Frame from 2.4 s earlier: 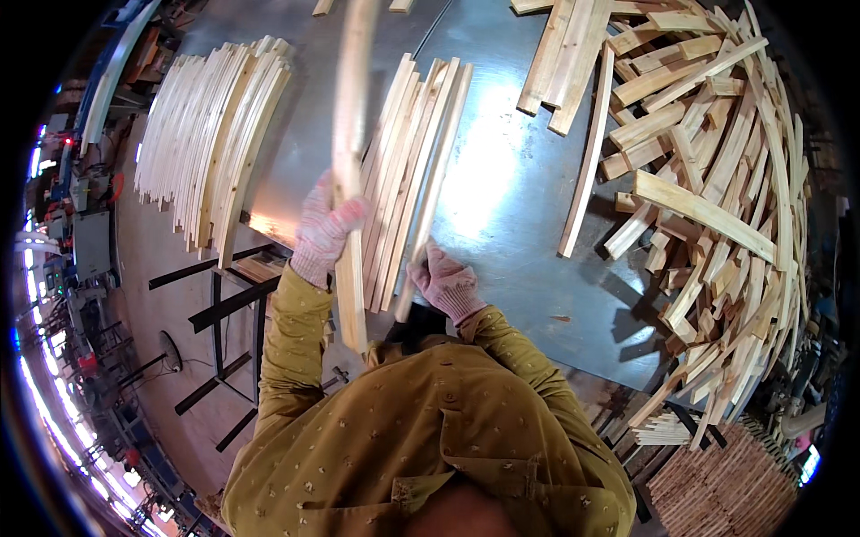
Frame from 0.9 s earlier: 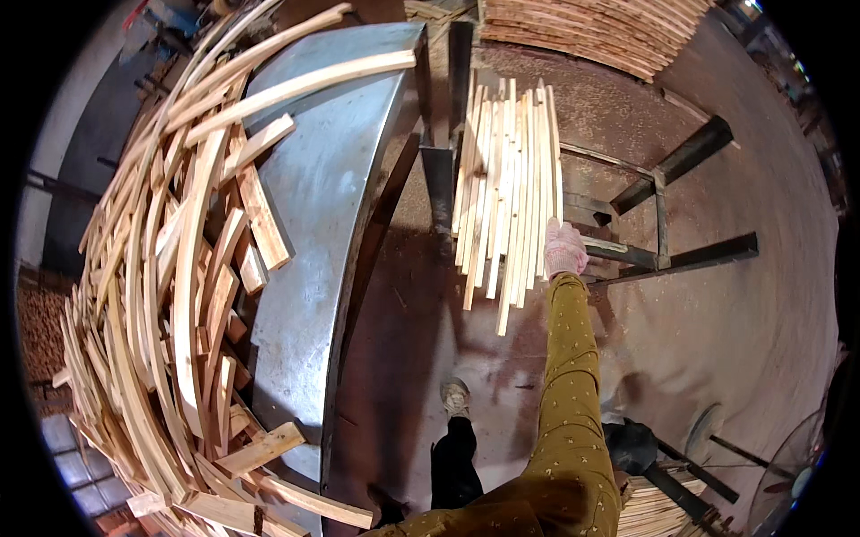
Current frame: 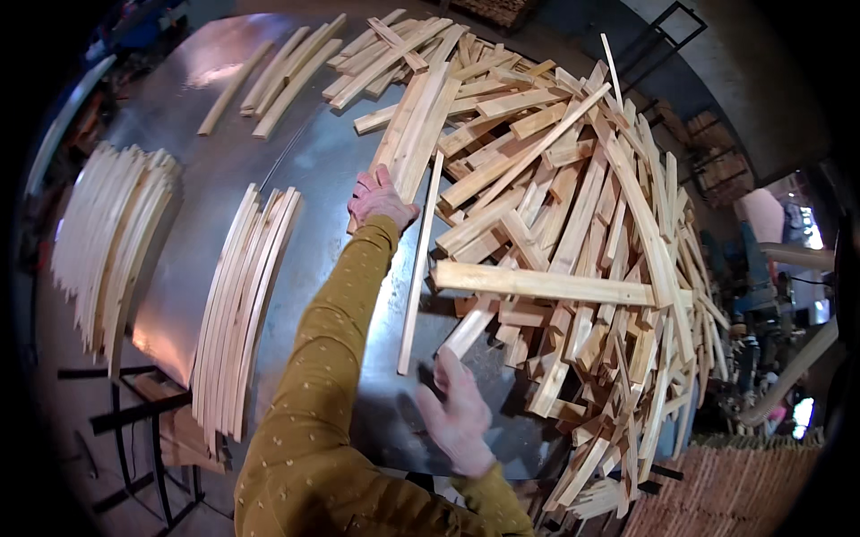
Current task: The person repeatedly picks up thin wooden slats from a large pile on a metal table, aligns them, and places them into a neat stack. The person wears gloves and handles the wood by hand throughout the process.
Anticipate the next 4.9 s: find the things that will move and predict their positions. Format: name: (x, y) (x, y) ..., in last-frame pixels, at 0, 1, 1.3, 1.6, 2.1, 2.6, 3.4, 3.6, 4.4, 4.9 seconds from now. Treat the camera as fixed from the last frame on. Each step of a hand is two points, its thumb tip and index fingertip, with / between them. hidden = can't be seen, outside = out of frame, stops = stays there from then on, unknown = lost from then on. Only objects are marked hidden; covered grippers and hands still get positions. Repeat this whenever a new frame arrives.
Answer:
bundle of aligned wooden slats: (239, 309) (222, 327) (231, 315) (238, 307) (238, 307) (238, 307) (235, 298) (215, 205) (227, 319) (136, 295)
small bunch of wide wooden slats: (411, 128) (339, 348) (336, 341) (327, 356) (334, 298) (273, 263) (247, 283) hidden hidden hidden
left hand: (403, 210)/(366, 170) (257, 393)/(230, 364) (259, 380)/(218, 353) (336, 410)/(343, 387) (212, 284)/(223, 281) (216, 283)/(207, 262) (254, 234)/(247, 205) (217, 112)/(231, 71) (196, 329)/(203, 309) (139, 349)/(112, 326)
right hand: (425, 394)/(448, 361) (353, 347)/(354, 336) (347, 340)/(354, 324) (365, 336)/(354, 336) (341, 351)/(345, 337) (276, 335)/(316, 316) (273, 261)/(298, 242) (276, 178)/(292, 137) (236, 354)/(275, 319) (153, 355)/(177, 325)

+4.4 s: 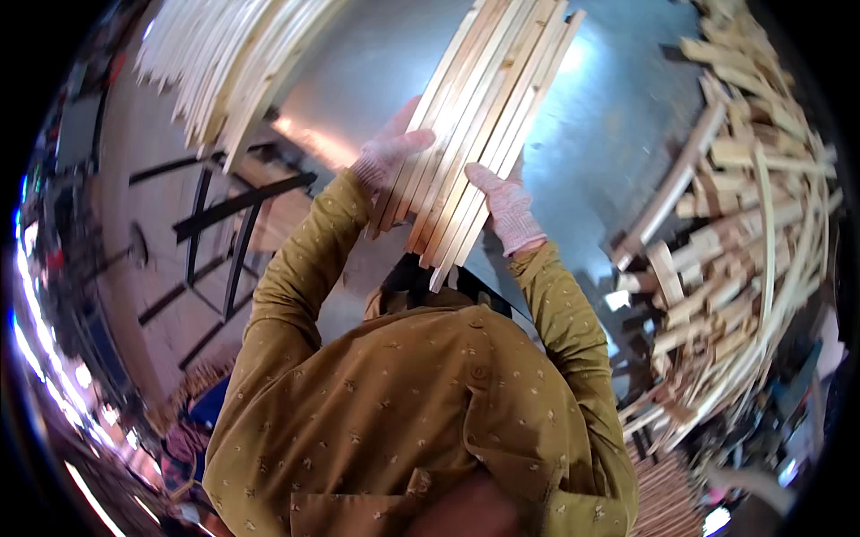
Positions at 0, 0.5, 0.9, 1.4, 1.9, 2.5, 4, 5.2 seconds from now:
bundle of aligned wooden slats: (473, 134) (318, 68) (323, 60) stops
narrow curved wooden slat: (679, 177) (679, 177) (683, 151) (582, 189) (541, 152) (510, 119) (532, 129) (504, 95)
wide pale wooden slat: (766, 215) (766, 215) (766, 215) (766, 215) (657, 205) (734, 167) (512, 90) hidden
left hand: (427, 133)/(422, 105) (304, 136)/(269, 105) (328, 131)/(308, 91) (591, 174)/(608, 192) (541, 138)/(559, 147) (496, 116)/(525, 129) (521, 136)/(492, 104) (517, 142)/(473, 110)
right hand: (465, 176)/(509, 149) (318, 143)/(359, 111) (644, 171)/(684, 174) (711, 223)/(739, 208) (671, 280)/(700, 243) (739, 137)/(753, 109) (485, 228)/(516, 201) (457, 214)/(497, 187)

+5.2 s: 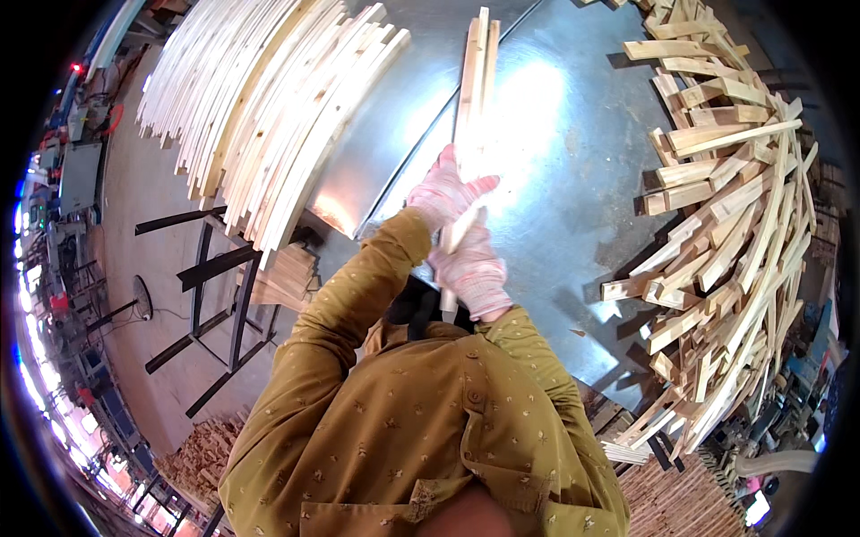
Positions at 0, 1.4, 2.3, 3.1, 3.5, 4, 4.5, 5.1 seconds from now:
small bunch of curved wooden slats: hidden (678, 269) (696, 249) (639, 211) (598, 208) (447, 128) (526, 150) (508, 164)
pale wooden slat: hidden hidden (790, 259) (767, 213) hidden hidden hidden hidden
thick pale wooden slat: hidden (713, 408) (713, 408) (713, 408) (713, 408) (713, 408) (709, 401) (703, 467)
left hand: (485, 175)/(444, 152) (700, 245)/(689, 241) (706, 244)/(696, 236) (650, 202)/(635, 195) (614, 183)/(600, 187) (473, 146)/(445, 113) (501, 193)/(483, 147) (682, 380)/(682, 380)
right hand: (439, 250)/(473, 220) (747, 296)/(754, 302) (746, 309)/(756, 303) (728, 280)/(741, 265) (685, 380)/(699, 373) (663, 399)/(705, 380) (680, 389)/(705, 385) (665, 419)/(694, 403)

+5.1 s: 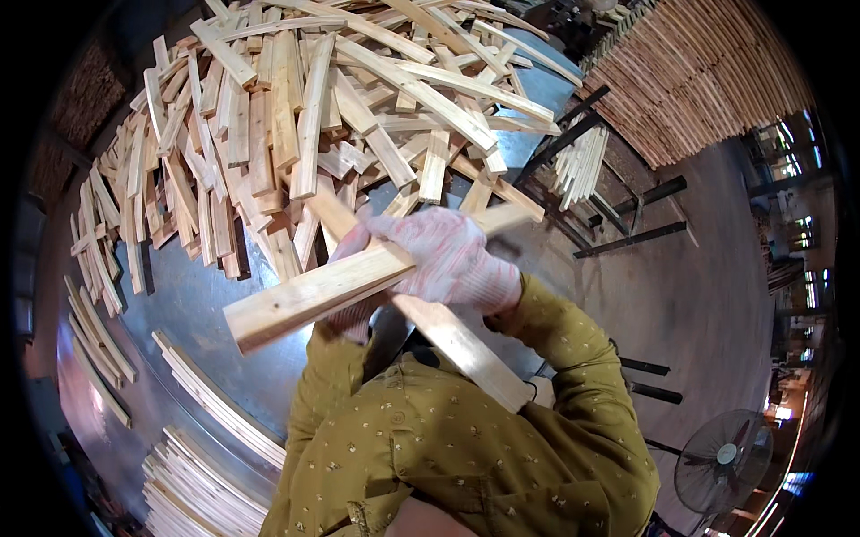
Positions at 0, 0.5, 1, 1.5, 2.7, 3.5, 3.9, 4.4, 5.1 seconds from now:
curved wooden slat: (423, 309) (249, 367) (312, 303) (260, 338) (262, 371) (257, 380) (204, 461) (212, 521) hidden
thick pale wooden slat: (376, 268) (434, 215) (239, 220) (256, 333) (245, 386) (246, 385) hidden hidden hidden
knotty curved wooden slat: hidden hidden hidden (462, 149) (288, 338) (276, 331) (247, 329) (198, 353) (212, 516)
left hand: (362, 229)/(374, 216) (200, 344)/(193, 322) (288, 269)/(272, 252) (220, 323)/(225, 307) (280, 375)/(282, 369) (276, 390)/(264, 382) (236, 479)/(224, 477) (239, 527)/(230, 532) outside
right hand: (376, 287)/(364, 226) (443, 222)/(440, 204) (274, 230)/(267, 211) (436, 194)/(446, 190) (289, 327)/(275, 345) (294, 348)/(290, 332) (291, 357)/(281, 337) (232, 382)/(231, 360) (231, 532)/(232, 521)

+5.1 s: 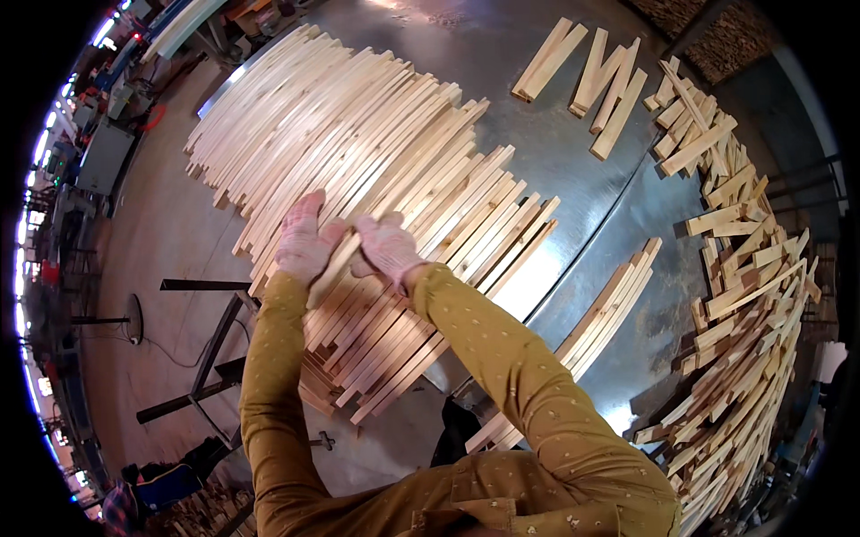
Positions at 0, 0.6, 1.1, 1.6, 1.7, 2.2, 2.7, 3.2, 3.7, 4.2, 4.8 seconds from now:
small bunch of curved wooden slats: (591, 336) (591, 336) (591, 336) (591, 336) (591, 336) (591, 336) (591, 336) (591, 336) (574, 351) (554, 305) (533, 300)
knotty curved wooden slat: (390, 195) (375, 208) hidden hidden hidden hidden hidden hidden hidden hidden hidden
wide bundle of pale wooden slats: (370, 181) (370, 181) (365, 189) (336, 212) (314, 222) (123, 394) (241, 349) (254, 340) stops
left hand: (342, 227)/(325, 191) (342, 248)/(310, 200) (328, 182)/(305, 176) (297, 210)/(300, 183) (288, 221)/(285, 189) (114, 418)/(110, 400) (243, 375)/(247, 368) (237, 359)/(234, 362) (428, 431)/(430, 397) (481, 397)/(458, 356) (479, 376)/(465, 334)
right hand: (362, 225)/(375, 227) (345, 237)/(365, 220) (349, 214)/(411, 201) (345, 230)/(399, 199) (318, 236)/(366, 192) (145, 394)/(152, 368) (265, 351)/(275, 335) (253, 415)/(259, 399) (526, 379)/(568, 374) (509, 376)/(513, 370) (624, 222)/(627, 234)

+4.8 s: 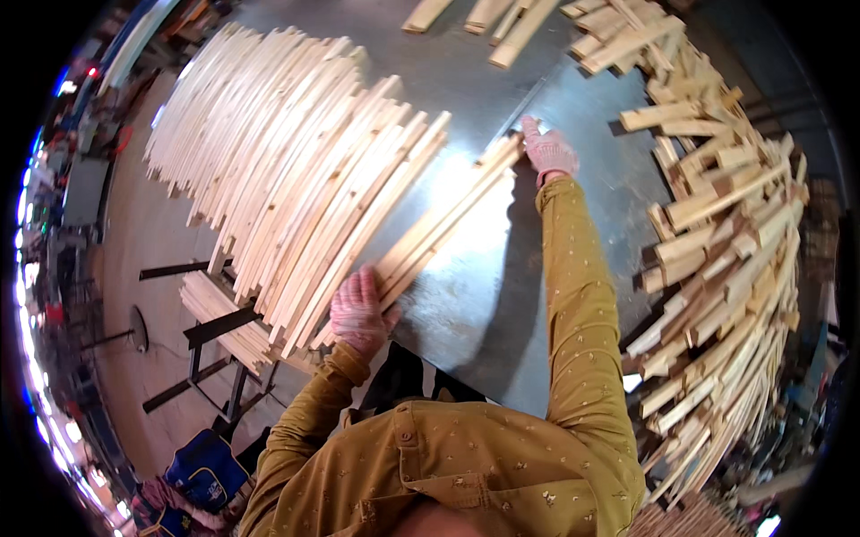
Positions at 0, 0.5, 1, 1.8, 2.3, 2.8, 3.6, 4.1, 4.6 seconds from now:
small bunch of curved wooden slats: (443, 222) (419, 242) (417, 213) (417, 213) hidden hidden hidden hidden hidden
long tan wooden slat: hidden (578, 122) (579, 286) (182, 356) (228, 326) hidden hidden hidden hidden
handful of wooden slats: hidden hidden hidden hidden hidden hidden (707, 305) (689, 316) (697, 305)
left hand: (394, 306)/(365, 264) (389, 302)/(360, 266) (401, 304)/(359, 244) (193, 381)/(202, 366) (237, 334)/(239, 333) (214, 326)/(203, 297) (691, 349)/(686, 324) (677, 359)/(668, 350) (696, 317)/(694, 308)
right hand: (529, 124)/(544, 138) (727, 36)/(721, 24) (739, 153)/(732, 137) (421, 205)/(442, 204) (437, 261)/(451, 250) (676, 314)/(705, 328) (737, 340)/(751, 342) (746, 318)/(767, 322) (743, 346)/(748, 345)

